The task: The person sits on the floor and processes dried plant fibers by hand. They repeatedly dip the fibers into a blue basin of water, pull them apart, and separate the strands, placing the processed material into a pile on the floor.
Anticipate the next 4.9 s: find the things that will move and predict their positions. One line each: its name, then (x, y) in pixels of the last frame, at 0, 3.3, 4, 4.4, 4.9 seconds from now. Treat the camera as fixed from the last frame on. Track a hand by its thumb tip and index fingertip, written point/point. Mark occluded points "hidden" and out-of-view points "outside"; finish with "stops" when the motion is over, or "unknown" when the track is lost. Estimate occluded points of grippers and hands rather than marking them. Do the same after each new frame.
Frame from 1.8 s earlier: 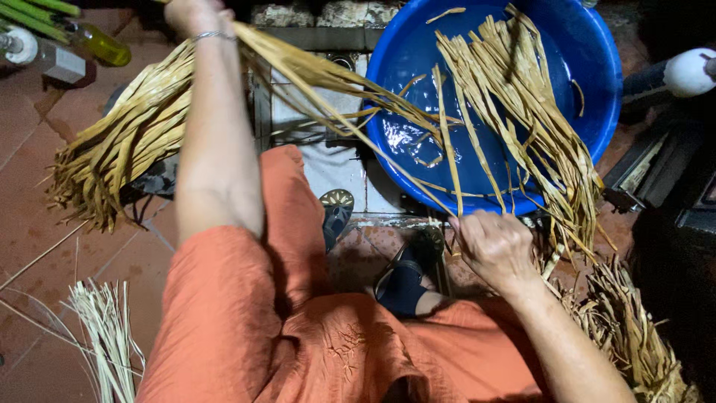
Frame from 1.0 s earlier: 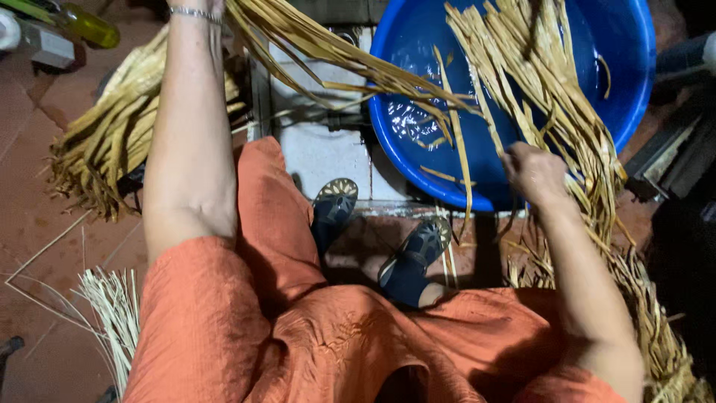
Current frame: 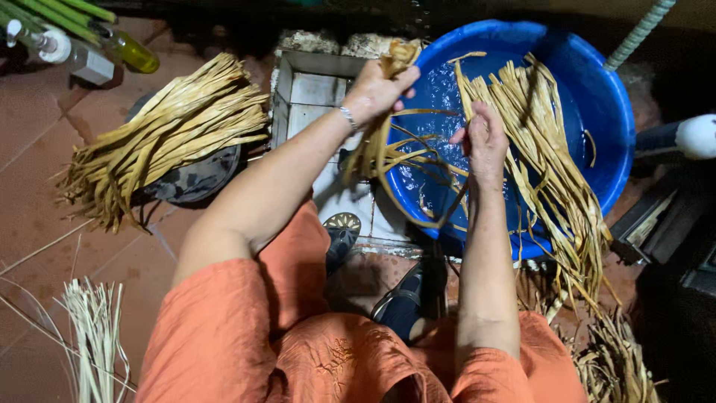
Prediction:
bunch of wet tan fiber strips: (375, 140) (371, 102) (386, 138) (411, 129) (427, 156)
single tan fiber strip: hidden (483, 141) (486, 99) (447, 133) hidden
left hand: (419, 72)/(416, 78) (352, 7)/(353, 26) (418, 68)/(417, 76) (436, 57)/(437, 67) (462, 72)/(466, 72)
right hand: (472, 117)/(472, 108) (475, 156)/(484, 143) (486, 105)/(485, 99) (437, 103)/(437, 90) (451, 102)/(452, 106)

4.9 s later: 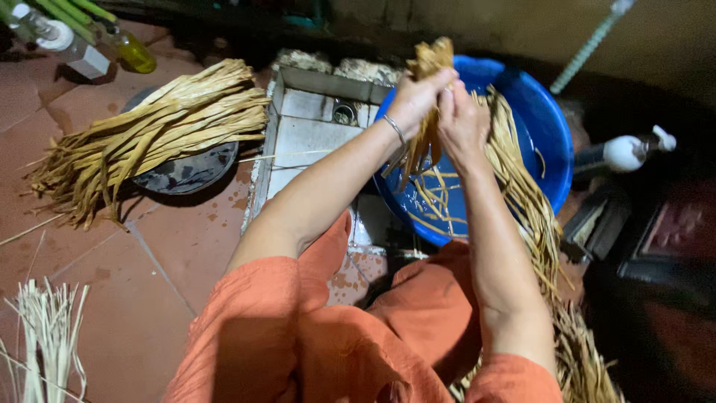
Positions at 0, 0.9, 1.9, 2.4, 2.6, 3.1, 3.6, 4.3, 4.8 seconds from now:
bunch of wet tan fiber strips: (423, 134) (390, 114) (380, 98) (374, 103) (357, 105) (423, 119) (420, 131) (435, 119) (435, 128)
single tan fiber strip: hidden hidden hidden hidden hidden hidden (452, 162) (472, 112) (482, 116)
left hand: (451, 71)/(453, 73) (376, 43)/(379, 52) unknown
right hand: (445, 89)/(444, 94) (403, 136)/(407, 132) (467, 194)/(481, 205) (507, 234)/(519, 245) (528, 243)/(537, 244) (475, 157)/(482, 145) (450, 169)/(453, 172) (479, 115)/(479, 117) (481, 115)/(478, 115)

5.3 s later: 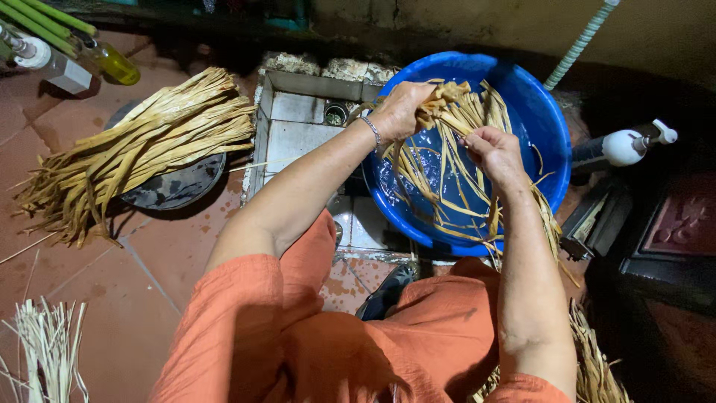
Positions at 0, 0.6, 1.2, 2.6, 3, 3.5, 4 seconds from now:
bunch of wet tan fiber strips: (403, 151) (397, 157) (400, 154) (421, 159) (409, 144) (427, 155) (434, 145)
left hand: (433, 122)/(446, 97) (434, 123)/(432, 111) (438, 109)/(443, 95) (452, 130)/(451, 112) (440, 91)/(437, 83) (460, 106)/(459, 105) (454, 89)/(461, 103)
right hand: (469, 137)/(465, 141) (480, 122)/(480, 118) (465, 129)/(459, 138) (466, 124)/(463, 130) (460, 125)/(457, 122) (454, 120)/(462, 122) (450, 122)/(440, 130)

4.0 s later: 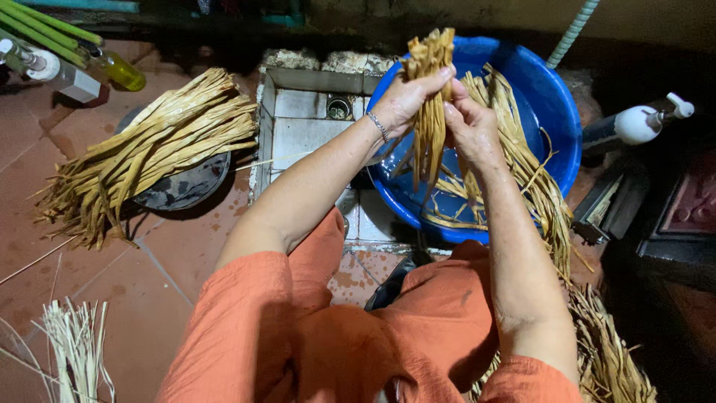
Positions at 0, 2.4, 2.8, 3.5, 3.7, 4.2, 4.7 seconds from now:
bunch of wet tan fiber strips: (430, 129) (349, 107) (367, 107) (391, 120) (401, 112) (414, 131) (432, 113)
single tan fiber strip: hidden (458, 139) (459, 122) (462, 61) (434, 78) (432, 129) hidden
left hand: (446, 69)/(455, 84) (317, 16)/(319, 25) (377, 51)/(378, 55) (411, 56)/(412, 60) (407, 32)/(417, 39) (453, 73)/(454, 62) (451, 12)/(464, 30)
right hand: (445, 105)/(435, 114) (482, 187)/(485, 180) (439, 138)/(450, 130) (461, 82)/(467, 62) (442, 100)/(444, 80) (445, 107)/(441, 101) (462, 71)/(457, 72)

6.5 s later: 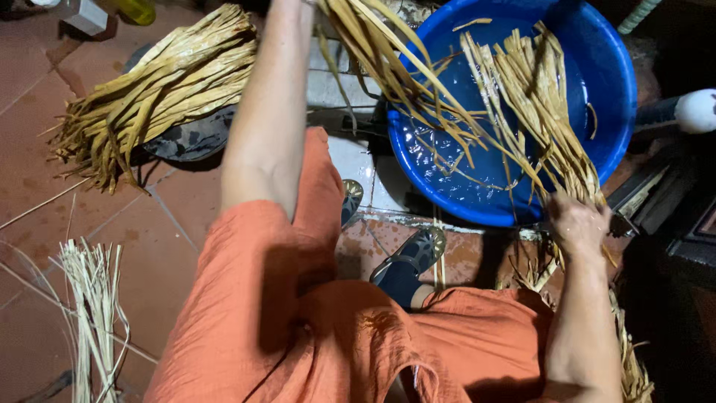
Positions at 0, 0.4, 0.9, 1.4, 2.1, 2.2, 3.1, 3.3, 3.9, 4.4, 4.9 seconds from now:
bunch of wet tan fiber strips: (386, 62) (326, 59) (185, 54) (151, 55) (121, 55) (118, 54) hidden hidden hidden hidden hidden
large pile of tan fiber strips: (157, 90) (157, 90) (157, 90) (157, 90) (157, 90) (157, 90) (152, 74) (157, 70) (163, 77) (156, 79) (162, 79)
right hand: (545, 206)/(550, 202) (527, 198)/(539, 177) (505, 171)/(512, 154) (475, 145)/(482, 133) (463, 144)/(464, 135) (463, 145)/(462, 136) (422, 134)/(424, 123) (431, 136)/(436, 127) (431, 138)/(434, 130) (433, 142)/(433, 132) (427, 151)/(429, 141)

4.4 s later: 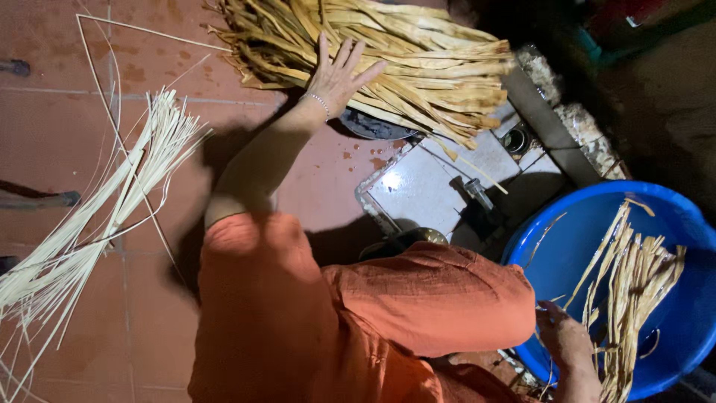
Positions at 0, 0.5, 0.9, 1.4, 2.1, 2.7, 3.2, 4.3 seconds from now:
thin tan fiber strip: (532, 324) (532, 324) (532, 324) (532, 324) (532, 301) (573, 328) (569, 306) hidden
left hand: (336, 98)/(384, 59) (379, 94)/(421, 80) (507, 174)/(540, 143) (581, 291)/(590, 281) (572, 284)/(547, 285) (620, 325)/(621, 317) (592, 310)/(590, 314) unknown
right hand: (539, 311)/(543, 300) (531, 315)/(534, 303) (548, 335)/(556, 333) (585, 290)/(621, 291) (541, 306)/(549, 299) (571, 336)/(569, 326) (573, 321)/(559, 314) (548, 334)/(540, 334)

